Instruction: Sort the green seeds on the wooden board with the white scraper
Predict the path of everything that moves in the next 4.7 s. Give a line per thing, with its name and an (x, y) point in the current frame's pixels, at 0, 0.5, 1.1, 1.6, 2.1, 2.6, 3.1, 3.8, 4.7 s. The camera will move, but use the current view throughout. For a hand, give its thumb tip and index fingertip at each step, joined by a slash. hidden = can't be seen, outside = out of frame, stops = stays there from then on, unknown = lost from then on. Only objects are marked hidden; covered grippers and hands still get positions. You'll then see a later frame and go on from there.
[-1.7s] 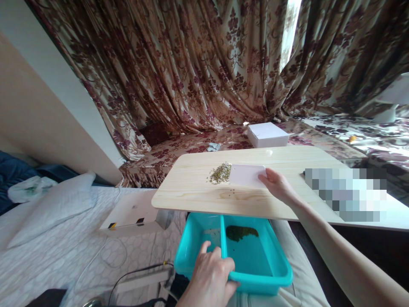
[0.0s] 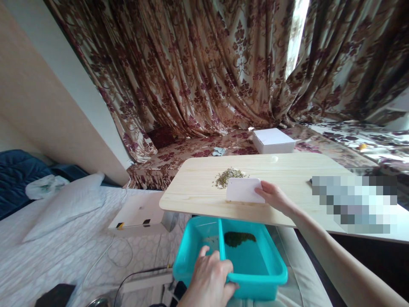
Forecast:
white plastic scraper: (245, 190) (274, 177) (266, 179) (268, 181) (269, 182) (270, 182) (271, 184) (268, 183) (266, 185)
teal two-compartment tray: (229, 255) (243, 256) (246, 257) (247, 257) (246, 255) (246, 253) (248, 257) stops
left hand: (236, 284)/(232, 280) (250, 292)/(243, 281) (245, 287)/(244, 282) (247, 286)/(246, 282) (248, 287)/(245, 280) (247, 288)/(242, 277) (249, 289)/(246, 282) stops
right hand: (252, 188)/(255, 192) (287, 178)/(285, 181) (278, 179)/(277, 184) (280, 181)/(280, 184) (282, 182)/(282, 184) (283, 182)/(283, 186) (284, 183)/(284, 186) (280, 182)/(280, 186) (278, 184)/(277, 187)

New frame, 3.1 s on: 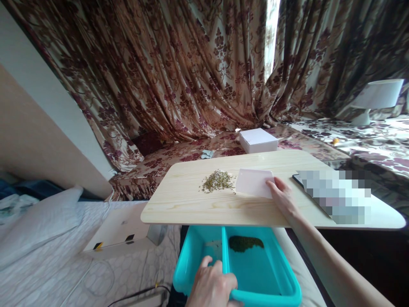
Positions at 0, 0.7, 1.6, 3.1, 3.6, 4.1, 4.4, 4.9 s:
right hand: (267, 181)/(267, 185) (263, 181)/(263, 185) (261, 183)/(261, 186) (264, 180)/(262, 183) (260, 181)/(258, 183) stops

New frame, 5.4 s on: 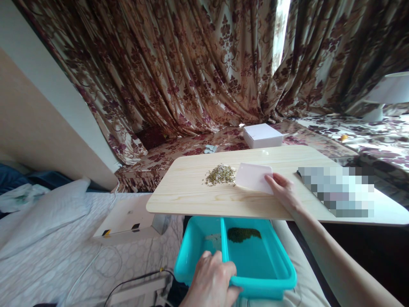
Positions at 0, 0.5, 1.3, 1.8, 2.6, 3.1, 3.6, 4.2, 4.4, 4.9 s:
white plastic scraper: (254, 178) (253, 179) (252, 180) (252, 179) (251, 180) (249, 181) (248, 192) (258, 174) (255, 176) (251, 179)
teal two-compartment tray: (234, 256) (234, 256) (234, 255) (234, 256) (234, 256) (228, 254) (224, 254) (232, 255) stops
left hand: (237, 286)/(235, 286) (237, 287)/(235, 284) (238, 287)/(235, 285) (238, 286)/(235, 286) (238, 286)/(235, 287) (231, 282)/(228, 281) (227, 281)/(224, 278) (236, 283)/(233, 281) stops
right hand: (265, 176)/(263, 178) (264, 177)/(262, 178) (264, 177)/(262, 179) (263, 177)/(261, 178) (262, 178)/(259, 178) (260, 179)/(256, 180) (259, 185)/(255, 188) (270, 173)/(267, 176) (266, 175)/(264, 177) (262, 177)/(259, 177)

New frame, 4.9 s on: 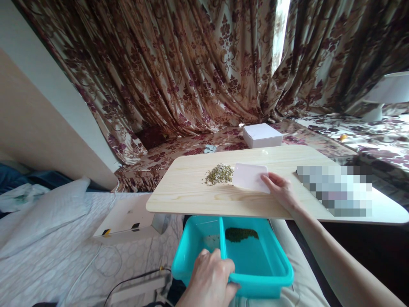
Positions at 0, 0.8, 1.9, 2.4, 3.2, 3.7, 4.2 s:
white plastic scraper: (251, 178) (251, 176) (250, 178) (254, 179) (252, 180) (248, 182) (244, 183)
right hand: (262, 176)/(259, 177) (262, 174)/(259, 174) (262, 175)/(259, 178) (265, 175)/(263, 177) (262, 176)/(260, 179) (260, 177)/(256, 178) (255, 180)/(250, 182)

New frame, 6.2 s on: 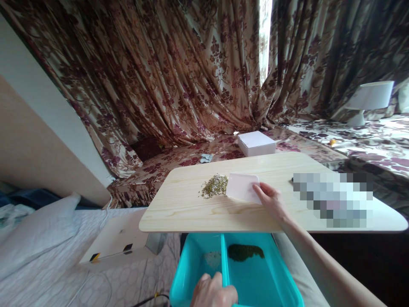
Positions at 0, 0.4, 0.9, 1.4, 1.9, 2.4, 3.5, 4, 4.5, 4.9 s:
white plastic scraper: (243, 188) (242, 189) (242, 190) (241, 191) (241, 191) (239, 192) (234, 190) (232, 191) (229, 190) (227, 194)
teal two-compartment tray: (234, 272) (233, 274) (232, 275) (231, 275) (231, 275) (229, 276) (220, 276) (220, 277) (220, 277) (207, 274)
left hand: (238, 305)/outside outside outside outside outside outside outside outside outside outside/(209, 306)
right hand: (253, 185)/(251, 190) (253, 186)/(251, 190) (252, 187)/(249, 190) (251, 188)/(249, 190) (252, 188)/(249, 190) (250, 189)/(246, 190) (243, 189)/(241, 190) (242, 190)/(240, 193) (239, 189)/(238, 191) (237, 194)/(237, 197)

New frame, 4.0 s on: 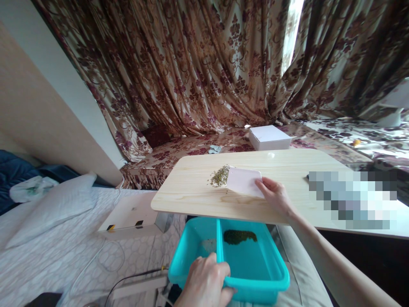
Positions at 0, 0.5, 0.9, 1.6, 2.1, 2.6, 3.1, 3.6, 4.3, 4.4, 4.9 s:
white plastic scraper: (245, 182) (242, 180) (239, 184) (235, 189) (237, 197) (267, 179) (251, 187) (246, 200) (238, 202) (237, 208) (263, 173)
teal two-compartment tray: (228, 258) (228, 257) (215, 254) (216, 253) (221, 256) (262, 264) (262, 262) (260, 262) (260, 264) (259, 264) (233, 257)
left hand: (230, 289)/(228, 285) (230, 289)/(229, 285) (219, 282)/(217, 281) (220, 280)/(217, 279) (228, 283)/(222, 279) (269, 292)/(260, 285) (266, 294)/(261, 286) (266, 294)/(261, 288) (266, 294)/(260, 286) (267, 294)/(260, 285) (238, 290)/(233, 283)
right hand: (255, 181)/(253, 184) (252, 180)/(250, 183) (249, 184)/(249, 188) (247, 189)/(245, 192) (252, 192)/(249, 195) (278, 182)/(276, 180) (262, 189)/(260, 189) (260, 201)/(253, 200) (250, 203)/(245, 203) (248, 207)/(244, 209) (275, 174)/(272, 174)

